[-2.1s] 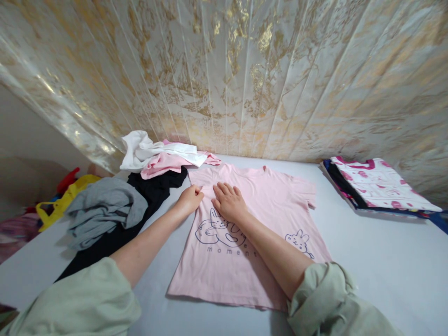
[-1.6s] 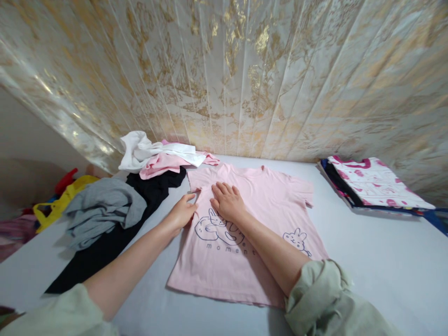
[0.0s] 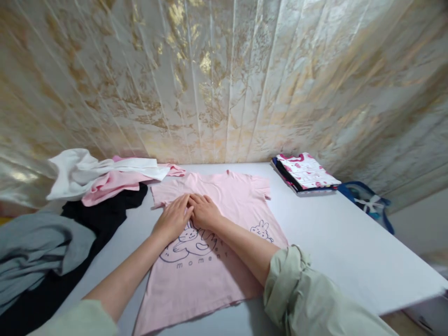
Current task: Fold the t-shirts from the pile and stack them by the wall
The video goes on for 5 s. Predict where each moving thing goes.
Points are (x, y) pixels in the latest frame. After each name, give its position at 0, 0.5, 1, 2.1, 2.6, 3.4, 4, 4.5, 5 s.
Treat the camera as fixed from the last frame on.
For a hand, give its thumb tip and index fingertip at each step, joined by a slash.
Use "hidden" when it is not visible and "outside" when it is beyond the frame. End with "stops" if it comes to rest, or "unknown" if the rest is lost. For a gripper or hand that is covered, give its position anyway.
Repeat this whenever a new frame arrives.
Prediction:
pink bunny-print t-shirt: (210, 227) (210, 227) (210, 227) (216, 220) (217, 219) (218, 223) stops
left hand: (192, 208)/(190, 195) (194, 212)/(187, 198) (246, 215)/(244, 200) (264, 207)/(266, 196) unknown
right hand: (189, 209)/(186, 197) (252, 199)/(255, 187) (255, 203)/(256, 191) (300, 258)/(292, 258) (272, 194)/(273, 192) (250, 184)/(252, 178) (249, 184)/(250, 179) (233, 186)/(238, 178) (233, 189)/(236, 181)

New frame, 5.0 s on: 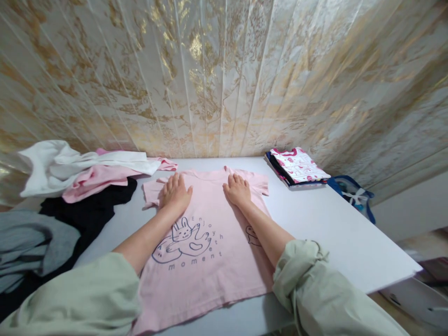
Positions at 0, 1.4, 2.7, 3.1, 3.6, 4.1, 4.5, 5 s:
pink bunny-print t-shirt: (209, 225) (210, 226) (236, 167) (203, 211) (204, 217) (202, 234) (209, 242) (207, 230)
left hand: (191, 188)/(182, 176) (241, 326)/(253, 308) (254, 200)/(264, 205) (180, 247)/(198, 259) (152, 210)/(154, 210) (173, 189)/(178, 189) (192, 203)/(191, 194) (181, 180)/(186, 178)
right hand: (226, 184)/(230, 176) (258, 196)/(261, 198) (171, 156)/(175, 145) (225, 208)/(220, 206) (199, 270)/(186, 262) (226, 202)/(225, 192) (238, 211)/(234, 206) (228, 184)/(228, 179)

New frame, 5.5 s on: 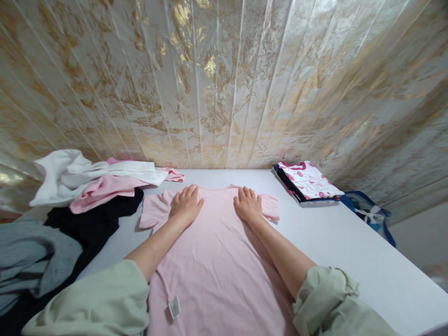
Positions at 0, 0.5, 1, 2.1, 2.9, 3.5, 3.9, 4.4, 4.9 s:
left hand: (201, 199)/(198, 189) (203, 202)/(198, 190) (177, 199)/(172, 191) (210, 199)/(206, 191) (166, 293)/(162, 303) (194, 231)/(195, 221) (206, 226)/(201, 210) (202, 225)/(201, 209) (202, 225)/(202, 210)
right hand: (237, 197)/(240, 188) (224, 201)/(230, 189) (232, 199)/(239, 188) (235, 196)/(239, 188) (241, 202)/(247, 193) (241, 202)/(246, 194) (225, 208)/(231, 196) (247, 225)/(251, 209) unknown

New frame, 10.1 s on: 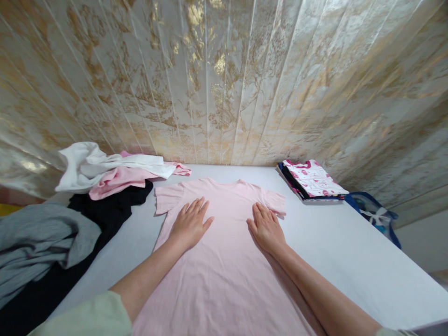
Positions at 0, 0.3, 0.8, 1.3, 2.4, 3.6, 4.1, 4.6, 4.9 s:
right hand: (251, 219)/(254, 205) (251, 219)/(254, 205) (250, 219)/(253, 206) (251, 219)/(254, 206) (250, 220)/(253, 206) (278, 211)/(276, 205) (281, 206)/(286, 209) (285, 222)/(286, 223) (275, 225)/(278, 226)

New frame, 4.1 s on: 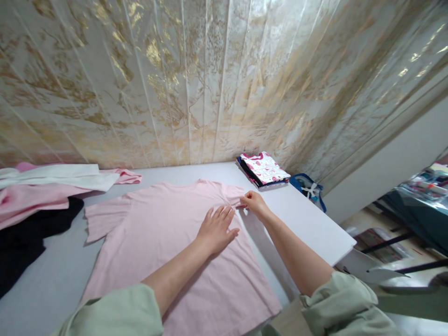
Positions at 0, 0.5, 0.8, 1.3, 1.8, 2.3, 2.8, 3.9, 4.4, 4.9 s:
pink bunny-print t-shirt: (177, 243) (175, 242) (176, 241) (174, 242) (175, 243) (177, 251) (177, 258) stops
left hand: (238, 229)/(237, 211) (221, 215)/(229, 211) (223, 218)/(231, 213) (223, 221)/(232, 213) (233, 226)/(233, 211) (241, 294)/(246, 269) outside outside outside/(114, 325) outside
right hand: (240, 199)/(244, 201) (244, 212)/(245, 213) (236, 218)/(238, 218) (231, 221)/(226, 206) (260, 273)/(255, 272) (262, 262)/(255, 265) (228, 222)/(225, 209) (229, 219)/(227, 205) (231, 211)/(227, 201) (212, 224)/(212, 209)

